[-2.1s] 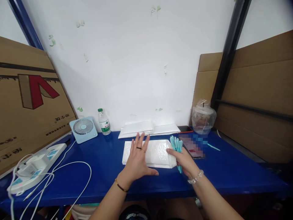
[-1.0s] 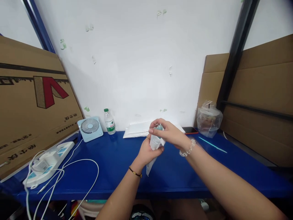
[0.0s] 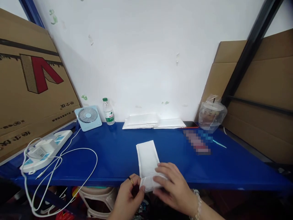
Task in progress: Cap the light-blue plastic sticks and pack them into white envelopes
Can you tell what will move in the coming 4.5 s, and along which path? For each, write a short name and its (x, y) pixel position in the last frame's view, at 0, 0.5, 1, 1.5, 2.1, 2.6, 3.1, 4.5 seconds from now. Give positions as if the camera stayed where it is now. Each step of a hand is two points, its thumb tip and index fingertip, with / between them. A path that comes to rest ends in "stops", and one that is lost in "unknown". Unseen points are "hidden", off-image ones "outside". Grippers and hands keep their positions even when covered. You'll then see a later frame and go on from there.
white bubble envelope: (148, 164) (149, 163) (143, 132) (140, 116) stops
white bubble envelope: (170, 123) (170, 123) (170, 123) (170, 123) (165, 123) (152, 136) (152, 133) (111, 140)
left hand: (145, 185)/(143, 193) (145, 192)/(151, 186) (129, 165)/(127, 152) unknown
right hand: (157, 188)/(153, 179) (156, 187)/(151, 185) (152, 128)/(151, 129) (152, 115)/(153, 116) (176, 121)/(174, 121) (174, 137)/(167, 132) (166, 158)/(162, 137) (162, 156)/(157, 143)

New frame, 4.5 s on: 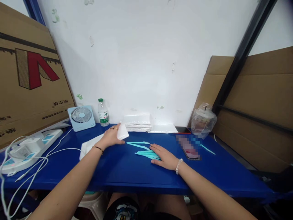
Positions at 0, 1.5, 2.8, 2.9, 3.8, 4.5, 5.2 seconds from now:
left hand: (125, 140)/(122, 122) (148, 143)/(150, 140) (148, 142)/(147, 141) (150, 145)/(148, 144) (150, 146)/(148, 147) (149, 140)/(146, 142) (150, 144)/(149, 146)
right hand: (154, 159)/(150, 146) (158, 152)/(156, 148) (159, 143)/(160, 143) (158, 146)/(159, 145) (160, 148)/(161, 147) (160, 145)/(161, 144) (161, 147)/(162, 146)

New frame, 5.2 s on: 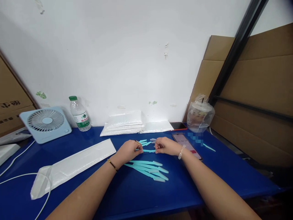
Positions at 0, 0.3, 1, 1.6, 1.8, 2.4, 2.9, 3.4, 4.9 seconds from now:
light-blue plastic stick: (146, 173) (146, 173) (146, 173) (146, 173) (146, 173) (146, 173) (146, 173) (146, 173) (141, 150)
left hand: (142, 151)/(141, 153) (142, 152)/(140, 147) (139, 149)/(138, 148) (136, 144)/(137, 143) (141, 146)/(142, 143) (146, 170)/(146, 164) (143, 152)/(141, 153) (140, 150)/(140, 148) (144, 149)/(142, 152)
right hand: (156, 152)/(158, 151) (157, 153)/(158, 150) (158, 148)/(158, 148) (162, 169)/(162, 164) (156, 157)/(156, 157) (156, 146)/(157, 147) (154, 151)/(156, 152) (157, 151)/(158, 148) (157, 145)/(155, 143)

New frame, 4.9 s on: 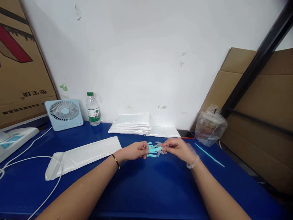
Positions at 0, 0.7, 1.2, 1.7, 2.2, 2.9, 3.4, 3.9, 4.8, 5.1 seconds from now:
light-blue plastic stick: (149, 151) (145, 144) (148, 161) (150, 172) stops
left hand: (151, 151)/(148, 153) (148, 144)/(145, 148) (152, 160)/(150, 164) (145, 156)/(143, 156) (146, 151)/(144, 152) (146, 154)/(145, 150) (144, 147)/(141, 151) (149, 152)/(145, 156) (144, 151)/(143, 152) (144, 151)/(143, 152)
right hand: (164, 149)/(162, 147) (164, 144)/(161, 140) (161, 154)/(158, 152) (161, 151)/(161, 153) (160, 155)/(160, 155) (161, 155)/(160, 154) (164, 152)/(162, 152) (160, 154)/(159, 156) (162, 151)/(163, 152) (162, 151)/(162, 152)

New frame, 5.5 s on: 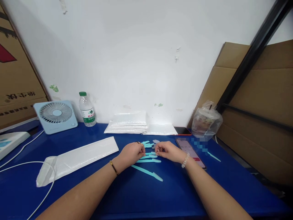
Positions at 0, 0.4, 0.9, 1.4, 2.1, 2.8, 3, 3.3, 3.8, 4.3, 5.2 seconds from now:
small clear plastic cap: hidden (167, 145) (164, 145) (158, 140) (157, 142) (157, 141) (156, 142) (157, 142) (155, 143) (158, 142) (153, 148)
left hand: (145, 153)/(143, 155) (138, 147)/(137, 146) (140, 146)/(139, 146) (142, 143)/(141, 145) (142, 144)/(142, 146) (142, 143)/(141, 146) (142, 143)/(142, 145) (142, 143)/(142, 145) (143, 144)/(142, 146) (142, 144)/(142, 146) (145, 148)/(144, 150)
right hand: (157, 153)/(157, 154) (172, 148)/(167, 144) (165, 145)/(164, 146) (160, 141)/(159, 140) (158, 143)/(157, 141) (158, 142)/(157, 141) (158, 142)/(156, 141) (159, 141)/(157, 140) (157, 143)/(155, 142) (160, 140)/(159, 140) (154, 146)/(153, 146)

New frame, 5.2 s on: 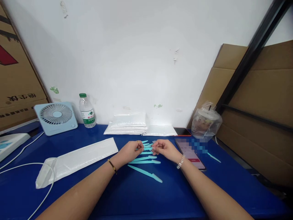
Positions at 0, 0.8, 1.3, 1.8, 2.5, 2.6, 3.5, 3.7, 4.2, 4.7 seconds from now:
left hand: (144, 149)/(143, 151) (138, 149)/(137, 149) (141, 148)/(139, 148) (143, 149)/(141, 150) (137, 146)/(136, 151) (137, 146)/(136, 150) (140, 147)/(140, 148) (136, 144)/(137, 142) (137, 145)/(136, 147) (139, 143)/(138, 145)
right hand: (153, 147)/(153, 147) (158, 148)/(156, 150) (155, 145)/(154, 144) (157, 145)/(155, 145) (159, 146)/(158, 147) (159, 147)/(157, 147) (156, 144)/(154, 142) (156, 140)/(155, 138) (157, 142)/(157, 144) (156, 142)/(154, 143)

